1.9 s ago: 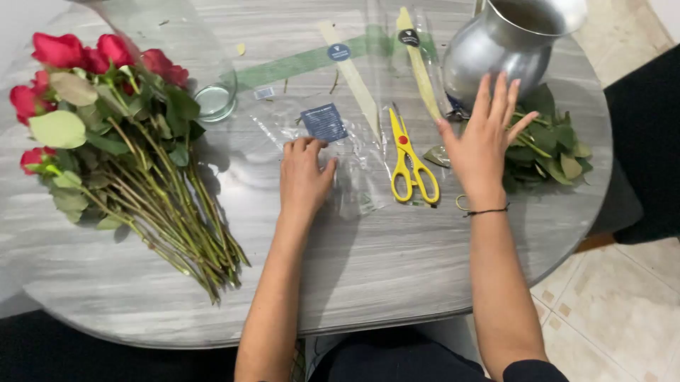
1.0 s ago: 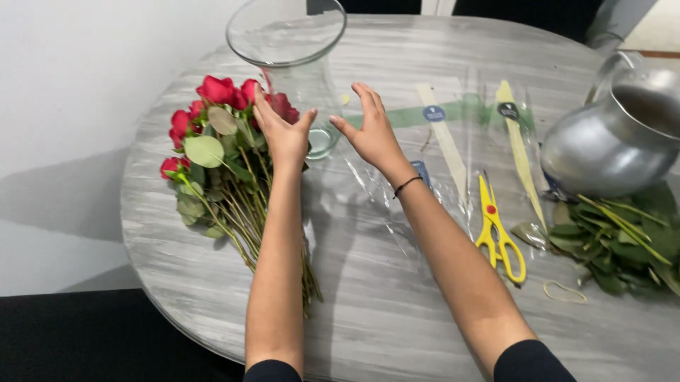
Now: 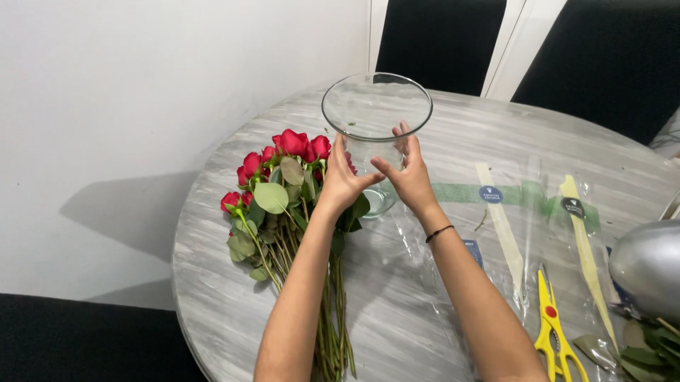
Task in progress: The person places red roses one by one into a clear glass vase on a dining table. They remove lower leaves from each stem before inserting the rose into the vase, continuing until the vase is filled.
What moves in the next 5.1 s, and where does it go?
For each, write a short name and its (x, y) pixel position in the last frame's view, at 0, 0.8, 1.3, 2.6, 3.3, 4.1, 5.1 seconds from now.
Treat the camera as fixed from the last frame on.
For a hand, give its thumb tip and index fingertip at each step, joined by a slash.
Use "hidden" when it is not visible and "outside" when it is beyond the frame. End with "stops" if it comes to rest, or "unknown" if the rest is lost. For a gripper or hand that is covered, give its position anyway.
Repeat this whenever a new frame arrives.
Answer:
clear glass vase: (376, 150) (394, 146) (476, 154) (571, 227) (570, 223) (564, 223) (536, 226)
left hand: (383, 181)/(341, 136) (408, 163)/(366, 114) (486, 174)/(436, 110) (567, 244)/(523, 173) (556, 250)/(511, 189) (545, 257)/(509, 198) (313, 251)/(276, 231)
right hand: (371, 159)/(403, 122) (387, 154)/(431, 109) (462, 159)/(527, 115) (551, 231)/(618, 195) (547, 241)/(599, 202) (546, 239)/(598, 207) (348, 265)/(357, 247)

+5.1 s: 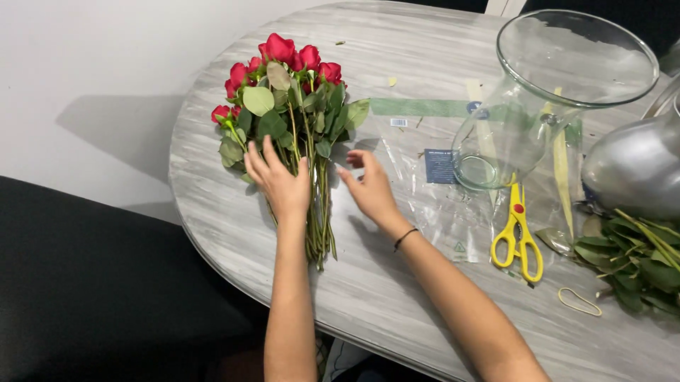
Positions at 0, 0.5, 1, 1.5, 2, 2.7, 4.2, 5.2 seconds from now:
bunch of red roses: (289, 133) (289, 135) (296, 139) (319, 136) (347, 138) (363, 144) (365, 150) (365, 150)
red rose with broad leaves: hidden hidden hidden hidden hidden hidden (405, 117) (444, 83)
left hand: (303, 160)/(266, 137) (312, 166)/(265, 156) (322, 168)/(286, 152) (349, 175)/(315, 153) (377, 181)/(344, 155) (394, 186)/(352, 164) (377, 181)/(357, 161) (380, 179)/(360, 162)
right hand: (337, 171)/(346, 156) (307, 179)/(328, 152) (327, 186)/(335, 147) (348, 186)/(353, 145) (375, 193)/(381, 154) (395, 201)/(407, 161) (409, 155)/(414, 140) (445, 136)/(456, 120)

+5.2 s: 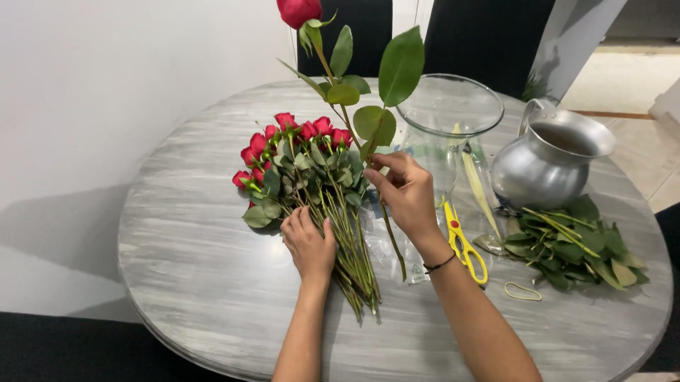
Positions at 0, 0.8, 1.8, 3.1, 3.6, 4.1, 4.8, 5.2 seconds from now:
red rose with broad leaves: (356, 133) (385, 70) outside (502, 20) (486, 50) (482, 97) (459, 98) (460, 106)
left hand: (329, 221)/(308, 210) (328, 220)/(308, 208) (329, 220)/(309, 208) (367, 179)/(349, 161) (460, 155)/(449, 117) (458, 129)/(447, 102) (445, 101)/(447, 108) (443, 113)/(445, 118)
right hand: (367, 172)/(373, 158) (396, 110)/(395, 97) outside (487, 64)/(486, 54) (478, 84)/(475, 80) (453, 109)/(476, 92) (477, 99)/(471, 99) (461, 97)/(458, 78)

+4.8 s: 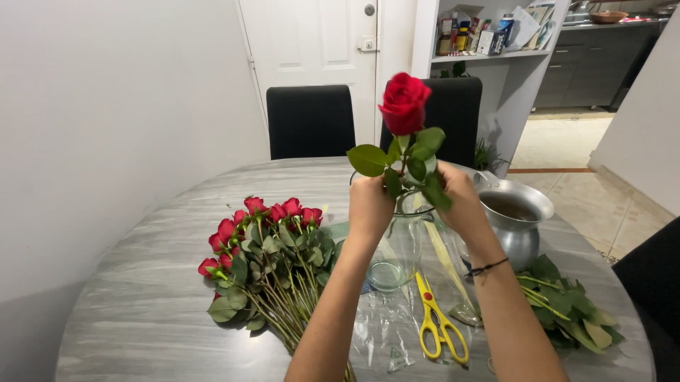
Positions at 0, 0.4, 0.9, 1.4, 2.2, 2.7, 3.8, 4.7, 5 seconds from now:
red rose with broad leaves: (404, 178) (406, 185) (407, 190) (422, 191) (409, 186) stops
red rose with thick stem: hidden hidden hidden hidden hidden hidden (308, 281) (319, 251) (322, 247)
left hand: (393, 181)/(395, 187) (392, 192)/(395, 196) (390, 191)/(386, 185) (378, 196)/(366, 169) (387, 202)/(356, 176) (321, 224)/(304, 201) (277, 241)/(277, 237) (312, 252)/(315, 250) (325, 239)/(325, 234)
right hand: (417, 180)/(412, 181) (403, 179)/(398, 163) (406, 188)/(410, 164) (432, 186)/(449, 151) (413, 203)/(422, 194) (401, 215)/(413, 204) (311, 297)/(323, 296) (321, 262)/(327, 266) (324, 254)/(323, 259)

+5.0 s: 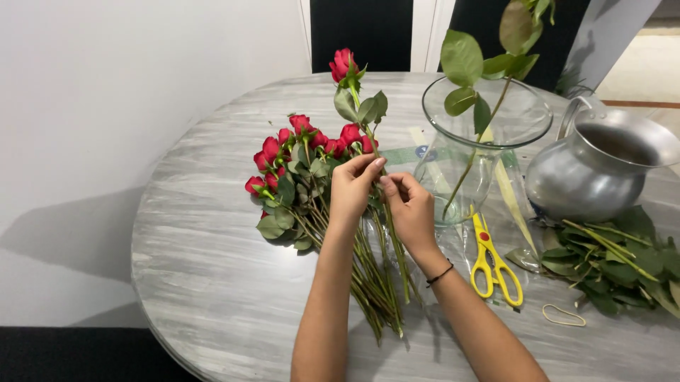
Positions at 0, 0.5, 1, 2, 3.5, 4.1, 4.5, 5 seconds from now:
red rose with thick stem: (379, 170) (409, 138) (489, 20) (557, 7) (504, 96) (505, 110) (509, 104) (513, 102)
left hand: (383, 162)/(383, 156) (392, 149)/(398, 134) (369, 143)/(380, 139) (364, 146)/(378, 147) (486, 123)/(483, 122) (422, 131)/(408, 108) (354, 160)/(338, 141) (321, 184)/(319, 168)
right hand: (383, 177)/(380, 182) (408, 153)/(405, 146) (485, 26)/(480, 23) (551, 11)/(546, 13) (484, 87)/(497, 78) (503, 106)/(534, 94) (511, 107)/(563, 68) (484, 132)/(522, 104)

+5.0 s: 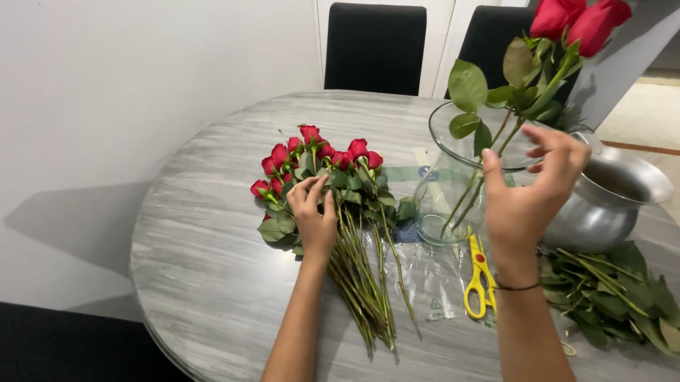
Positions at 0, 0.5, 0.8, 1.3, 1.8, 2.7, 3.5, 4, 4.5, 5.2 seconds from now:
red rose with dark leaves: (388, 228) (388, 228) (389, 227) (390, 215) (394, 173) (442, 112) (644, 12) outside (549, 96) (485, 134)
left hand: (328, 192)/(327, 176) (315, 200)/(316, 186) (314, 200)/(313, 186) (315, 202)/(315, 187) (359, 204)/(354, 193) (422, 210)/(419, 197) (450, 147)/(438, 109) (452, 153)/(434, 118) (455, 163)/(436, 131) (450, 175)/(437, 138)
right hand: (488, 154)/(525, 129) (386, 199)/(383, 195) (383, 223)/(388, 219) (385, 215)/(388, 212) (393, 187)/(396, 170) (442, 124)/(447, 110) outside outside (538, 96)/(543, 98) (460, 153)/(475, 148)

